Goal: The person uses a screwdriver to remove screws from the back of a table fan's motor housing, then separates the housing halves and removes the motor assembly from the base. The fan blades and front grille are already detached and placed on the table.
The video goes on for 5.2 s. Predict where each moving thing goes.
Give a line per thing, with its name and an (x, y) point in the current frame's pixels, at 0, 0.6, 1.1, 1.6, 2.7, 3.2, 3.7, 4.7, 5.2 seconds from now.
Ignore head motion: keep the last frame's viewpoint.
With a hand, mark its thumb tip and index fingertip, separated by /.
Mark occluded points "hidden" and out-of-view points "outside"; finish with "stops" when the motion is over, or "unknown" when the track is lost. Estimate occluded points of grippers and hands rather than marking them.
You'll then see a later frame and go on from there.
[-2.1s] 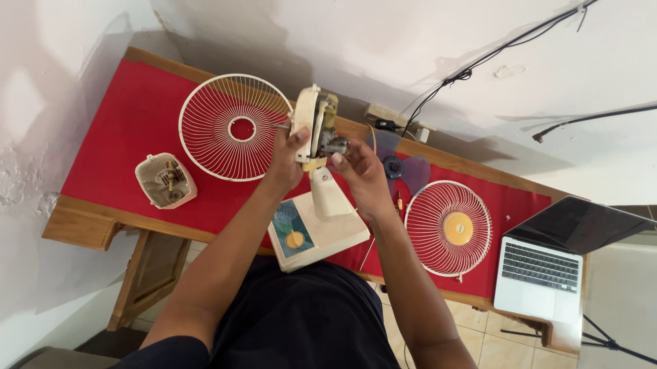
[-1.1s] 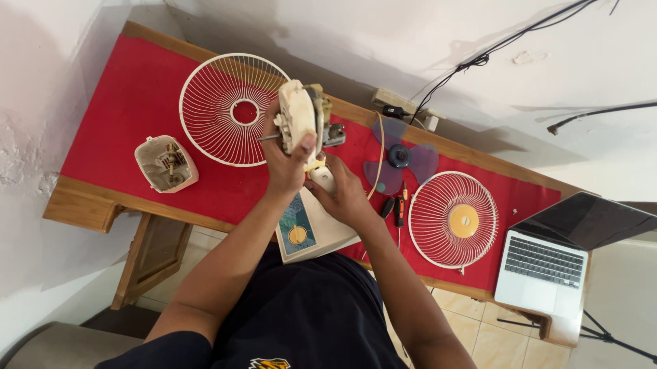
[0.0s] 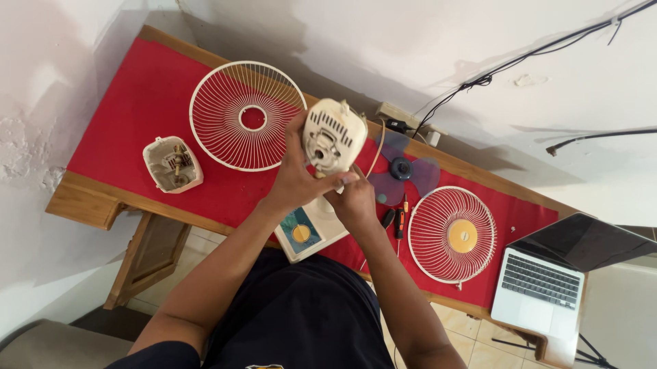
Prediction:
cream fan motor head: (334, 136) (375, 154) (403, 156) (406, 153) (371, 132) (335, 118) (354, 133) (359, 136) (350, 133)
cream fan base with neck: (311, 223) (304, 219) (302, 229) (304, 232) (315, 223) (316, 241) (310, 243) (312, 240) (316, 242)
left hand: (349, 177)/(310, 113) (339, 218)/(341, 152) (343, 211)/(347, 174) (344, 213)/(349, 164) (350, 194)/(345, 163) (342, 197)/(339, 189) (346, 206)/(343, 189) (358, 196)/(346, 193) (355, 201)/(346, 195)
right hand: (323, 187)/(331, 168) (337, 190)/(346, 162) (361, 192)/(372, 160) (366, 185)/(374, 160) (342, 181)/(355, 160) (375, 162)/(386, 149) (359, 137)/(372, 112) (386, 131)/(381, 120) (368, 142)/(377, 114)

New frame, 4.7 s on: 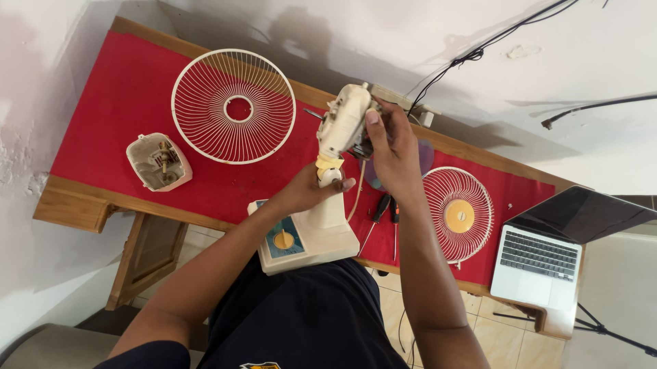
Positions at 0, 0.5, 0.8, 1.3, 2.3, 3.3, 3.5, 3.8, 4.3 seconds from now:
cream fan motor head: (348, 122) (338, 120) (336, 125) (358, 127) (357, 127) (378, 132) (382, 138) (380, 132) (387, 131)
cream fan base with neck: (307, 232) (311, 233) (315, 236) stops
left hand: (351, 184)/(340, 182) (348, 190)/(339, 184) (349, 194)/(342, 189) (359, 203)/(350, 187) (362, 209)/(346, 160) (363, 211)/(343, 161) (362, 214)/(347, 164) (366, 215)/(344, 161) (366, 214)/(352, 169)
right hand: (375, 116)/(370, 104) (357, 128)/(366, 98) (349, 152)/(364, 99) (332, 147)/(377, 92) (331, 145)/(375, 98) (346, 144)/(399, 106) (353, 148)/(407, 112) (350, 143)/(403, 108) (353, 142)/(408, 107)

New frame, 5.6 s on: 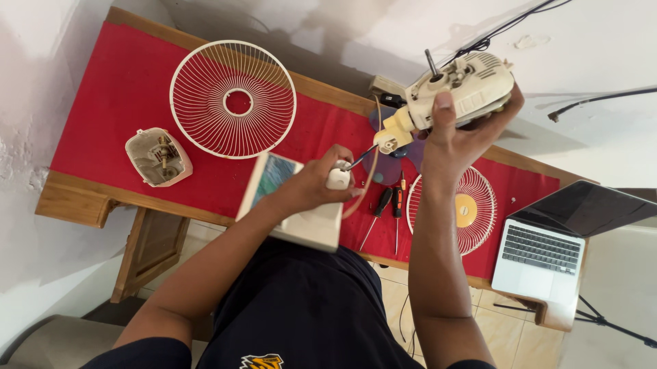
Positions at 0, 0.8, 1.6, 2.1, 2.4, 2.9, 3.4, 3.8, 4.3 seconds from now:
cream fan motor head: (460, 92) (359, 122) (324, 148) (317, 146) (318, 148) (326, 144) stops
cream fan base with neck: (295, 202) (272, 200) (273, 204) (275, 204) (274, 207) (274, 206) (276, 206) (275, 205) (296, 188)
left hand: (358, 194)/(348, 165) (328, 211)/(316, 187) (274, 222)/(262, 174) (272, 206)/(261, 167) (274, 195)/(259, 172) (274, 187)/(259, 172) (277, 185)/(261, 174) (276, 185)/(261, 172) (222, 158)/(258, 145)
right hand: (442, 95)/(506, 81) (349, 122)/(376, 104) (329, 135)/(343, 139) (332, 128)/(326, 138) (335, 133)/(326, 142) (350, 162)/(350, 149) (314, 210)/(317, 173) (289, 220)/(293, 191) (346, 167)/(349, 151)

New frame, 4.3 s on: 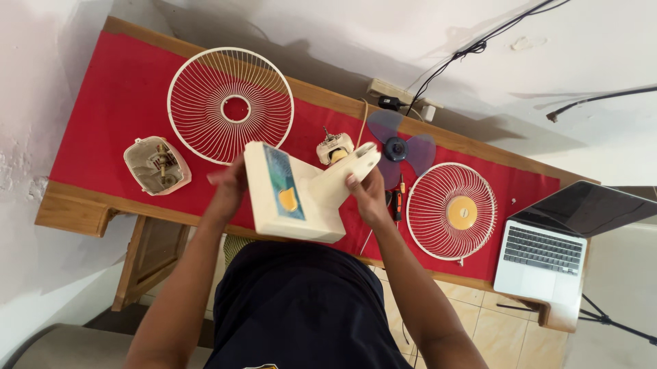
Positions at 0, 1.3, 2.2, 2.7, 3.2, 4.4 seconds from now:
cream fan motor head: (335, 149) (336, 134) (338, 116) (342, 118) (340, 113) (340, 113)
cream fan base with neck: (298, 195) (330, 201) (351, 199) (366, 190) (360, 183) (360, 184)
black and orange screwdriver: (368, 240) hidden hidden hidden hidden (418, 221)
left hand: (224, 166)/(260, 153) (341, 130)/(314, 123) (358, 125)/(326, 94) (355, 142)/(330, 99) (326, 159)/(327, 139) (347, 159)/(336, 150)
right hand: (348, 174)/(350, 157) (392, 173)/(379, 153) (374, 178)/(342, 177) (377, 174)/(349, 171) (368, 173)/(345, 170) (416, 217)/(437, 198)

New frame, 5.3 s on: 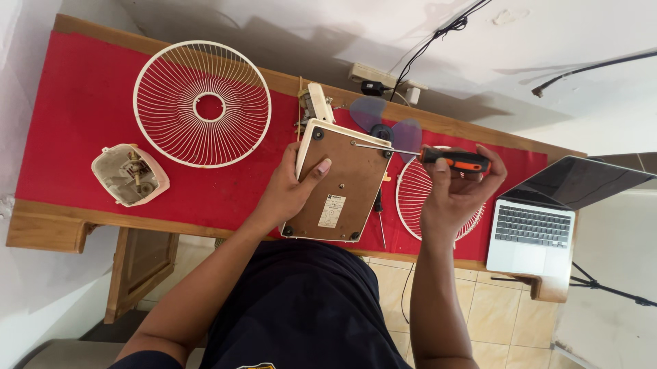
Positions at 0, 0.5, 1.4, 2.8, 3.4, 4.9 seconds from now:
cream fan base with neck: (337, 182) (336, 181) (328, 178) (324, 179) (321, 175) (330, 175)
black and orange screwdriver: (431, 156) (425, 156) (373, 147) (357, 134) (349, 127) (363, 112)
left hand: (326, 164)/(313, 147) (323, 162)/(312, 146) (313, 165)/(305, 129) (324, 178)/(315, 134) (324, 172)/(316, 129) (329, 171)/(320, 126)
right hand: (440, 159)/(481, 148) (433, 157)/(474, 150) (381, 156)/(404, 136) (359, 136)/(375, 122) (369, 134)/(372, 117) (384, 120)/(389, 96)

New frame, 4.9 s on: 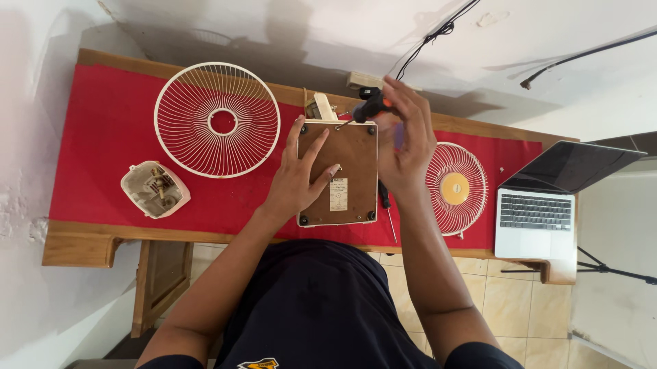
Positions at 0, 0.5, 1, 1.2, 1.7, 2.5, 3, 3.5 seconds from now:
black and orange screwdriver: (364, 111) (365, 109) (373, 110) (373, 108) (372, 113) (345, 135) (353, 139) hidden
right hand: (383, 116)/(386, 94) (361, 110)/(379, 93) (383, 105)/(402, 78) (393, 115)/(400, 77) (368, 119)/(388, 117) (338, 134)/(338, 128) (339, 138)/(331, 128) (348, 135)/(340, 129)

